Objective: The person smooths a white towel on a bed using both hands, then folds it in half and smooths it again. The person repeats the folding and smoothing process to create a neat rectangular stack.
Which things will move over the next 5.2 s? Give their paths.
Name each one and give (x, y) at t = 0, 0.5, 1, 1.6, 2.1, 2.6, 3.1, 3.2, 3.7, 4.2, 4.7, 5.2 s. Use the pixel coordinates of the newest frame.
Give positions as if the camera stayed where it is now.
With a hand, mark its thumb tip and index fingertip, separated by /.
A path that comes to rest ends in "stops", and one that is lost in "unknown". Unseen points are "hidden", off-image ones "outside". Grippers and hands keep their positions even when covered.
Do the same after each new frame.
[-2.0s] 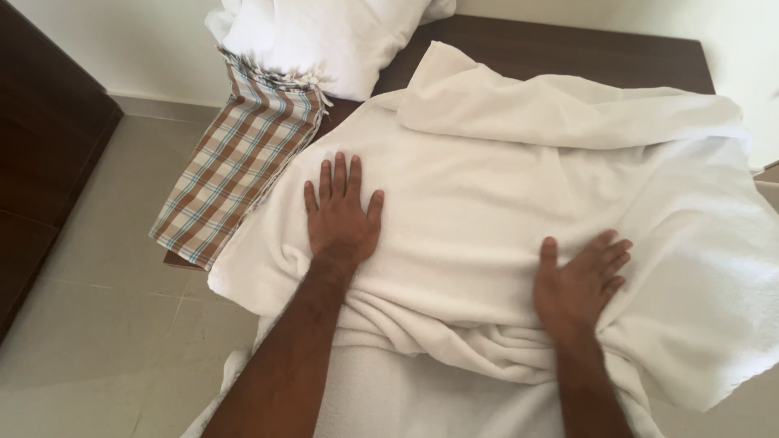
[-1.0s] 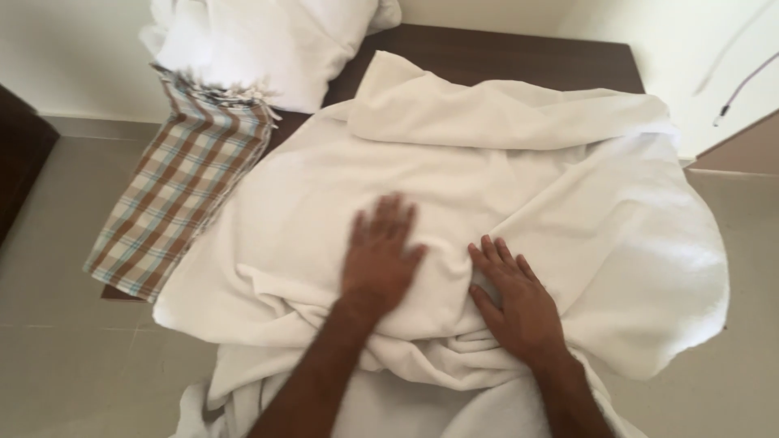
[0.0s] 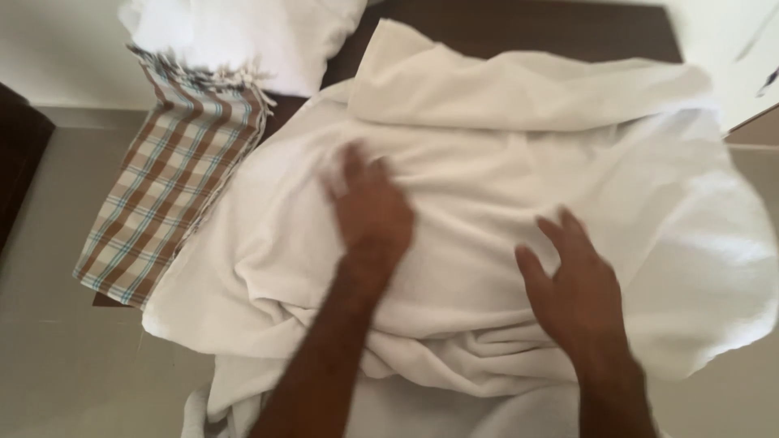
large white towel: (465, 221) (451, 204) (445, 199) (445, 202) (440, 199) (434, 202) (428, 203) (430, 203) (442, 199) (453, 202) (458, 196) (466, 208)
left hand: (397, 188)/(375, 158) (447, 179)/(430, 137) (429, 169)/(424, 135) (348, 150)/(313, 122) (363, 165)/(315, 132) (350, 161)/(299, 136) (317, 154)/(266, 136) (313, 154)/(263, 137) (446, 170)/(415, 133) (403, 154)/(367, 118) (395, 146)/(350, 116) (450, 162)/(422, 121)
right hand: (518, 255)/(556, 224) (458, 173)/(491, 142) (449, 178)/(457, 138) (491, 163)/(523, 133) (477, 157)/(510, 128) (423, 179)/(456, 137) (501, 165)/(546, 137) (508, 164)/(553, 140) (447, 201)/(492, 154) (512, 185)/(567, 160) (560, 166)/(595, 151) (637, 188)/(666, 171)

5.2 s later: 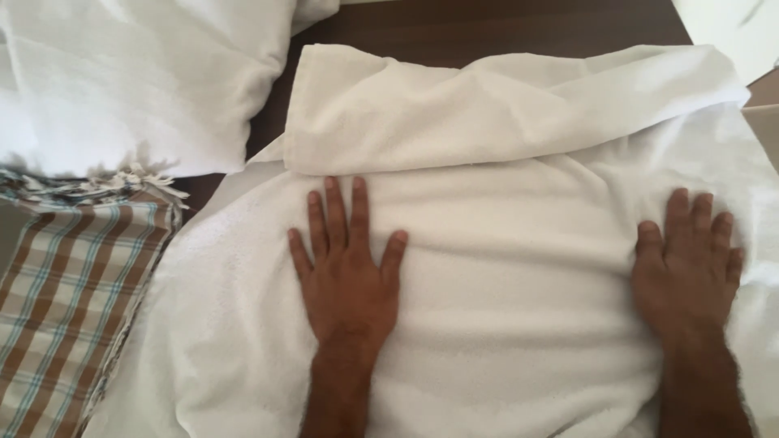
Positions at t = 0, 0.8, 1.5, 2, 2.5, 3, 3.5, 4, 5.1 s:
large white towel: (438, 280) (437, 277) (423, 287) (421, 286) (418, 312) (455, 317) (458, 336) (460, 336) (471, 348)
left hand: (406, 234)/(360, 183) (415, 232)/(369, 182) (288, 231)/(228, 200) (260, 228)/(197, 199) (273, 251)/(231, 207) (248, 289)/(194, 252) (407, 340)/(369, 280) (283, 320)/(223, 283) (338, 363)/(290, 314)
right hand: (654, 222)/(687, 192) (491, 246)/(534, 195) (517, 231)/(566, 192) (585, 222)/(641, 187) (562, 237)/(620, 202) (562, 262)/(611, 209) (427, 379)/(465, 301) (505, 341)/(573, 283) (570, 377)/(607, 327)

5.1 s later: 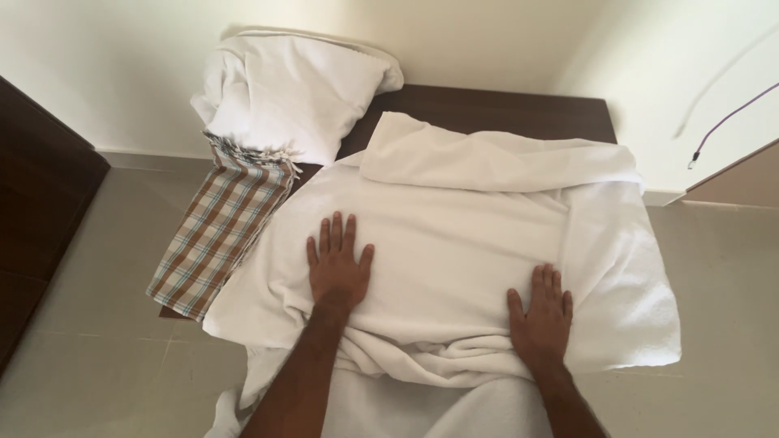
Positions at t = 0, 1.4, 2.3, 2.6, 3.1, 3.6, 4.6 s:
large white towel: (450, 258) (460, 251) (456, 245) (473, 257) (471, 299) (465, 279) (444, 234)
left hand: (371, 247)/(350, 215) (356, 249)/(352, 238) (300, 235)/(291, 237) (257, 257)/(244, 260) (284, 280)/(264, 282) (366, 196)/(324, 178) (358, 202)/(339, 172)
right hand: (512, 293)/(542, 267) (567, 291)/(607, 283) (573, 280)/(584, 298) (611, 288)/(623, 303) (592, 377)/(573, 371) (556, 253)/(554, 247) (489, 240)/(510, 211)

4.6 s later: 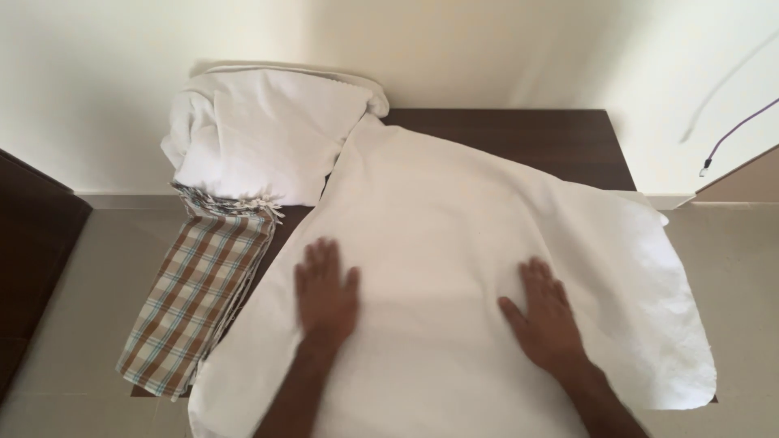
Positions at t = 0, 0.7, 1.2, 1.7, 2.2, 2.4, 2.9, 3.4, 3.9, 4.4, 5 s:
large white towel: (453, 298) (465, 307) (474, 310) (472, 316) (471, 336) (474, 348) (472, 341) (463, 339) stops
left hand: (355, 268)/(332, 237) (337, 303)/(308, 265) (416, 404)/(388, 317) outside/(358, 373) outside outside (378, 338)/(361, 294) (301, 326)/(284, 291) (334, 309)/(316, 280) (394, 334)/(384, 296) (335, 317)/(312, 283)
right hand: (505, 300)/(526, 264) (589, 284)/(603, 260) (485, 363)/(533, 316) outside/(539, 386) outside outside (471, 360)/(492, 311) (529, 333)/(563, 302) (514, 328)/(549, 300) (472, 352)/(495, 305) (506, 347)/(542, 311)

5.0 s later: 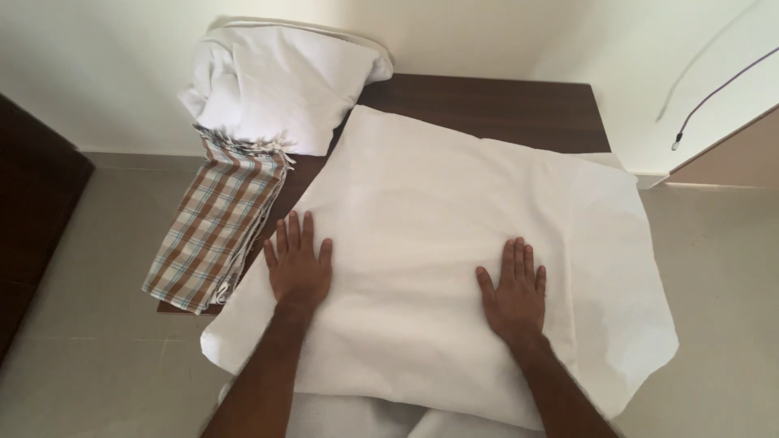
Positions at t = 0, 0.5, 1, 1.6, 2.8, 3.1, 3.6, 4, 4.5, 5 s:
large white towel: (444, 268) (453, 267) (449, 261) (454, 254) (454, 250) stops
left hand: (329, 241)/(308, 212) (419, 299)/(406, 252) (364, 295)/(335, 264) (321, 280)/(289, 257) (376, 269)/(354, 235) (383, 265)/(369, 232) (362, 252)/(336, 226) (347, 251)/(320, 227) (344, 250)/(296, 234) (362, 251)/(341, 222)
right hand: (481, 270)/(514, 241) (422, 308)/(442, 262) (466, 310)/(499, 275) (494, 301)/(535, 278) (465, 291)/(496, 255) (446, 281)/(464, 242) (468, 270)/(512, 249) (495, 283)/(529, 253) (497, 286)/(548, 263) (495, 284)/(545, 262)

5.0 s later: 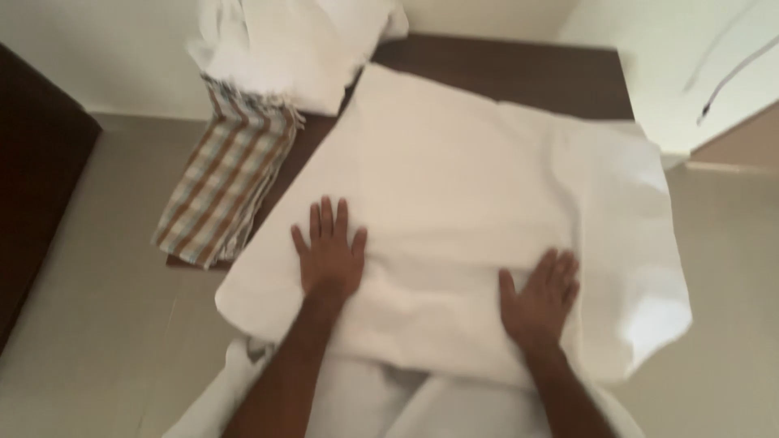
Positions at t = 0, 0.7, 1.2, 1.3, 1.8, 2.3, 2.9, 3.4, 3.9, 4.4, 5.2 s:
left hand: (362, 234)/(340, 202) (349, 232)/(328, 200) (346, 220)/(324, 190) (359, 216)/(330, 188) (385, 211)/(368, 178) (354, 199)/(327, 175) (427, 228)/(420, 196) (375, 200)/(356, 170) (305, 202)/(274, 178) (342, 227)/(308, 195) (308, 239)/(267, 217)
right hand: (503, 273)/(558, 252) (498, 275)/(554, 253) (490, 258)/(535, 226) (455, 242)/(480, 210) (443, 224)/(464, 193) (484, 216)/(514, 196) (439, 230)/(446, 201) (453, 217)/(476, 191) (474, 217)/(507, 192) (424, 253)/(457, 213) (467, 254)/(511, 224)

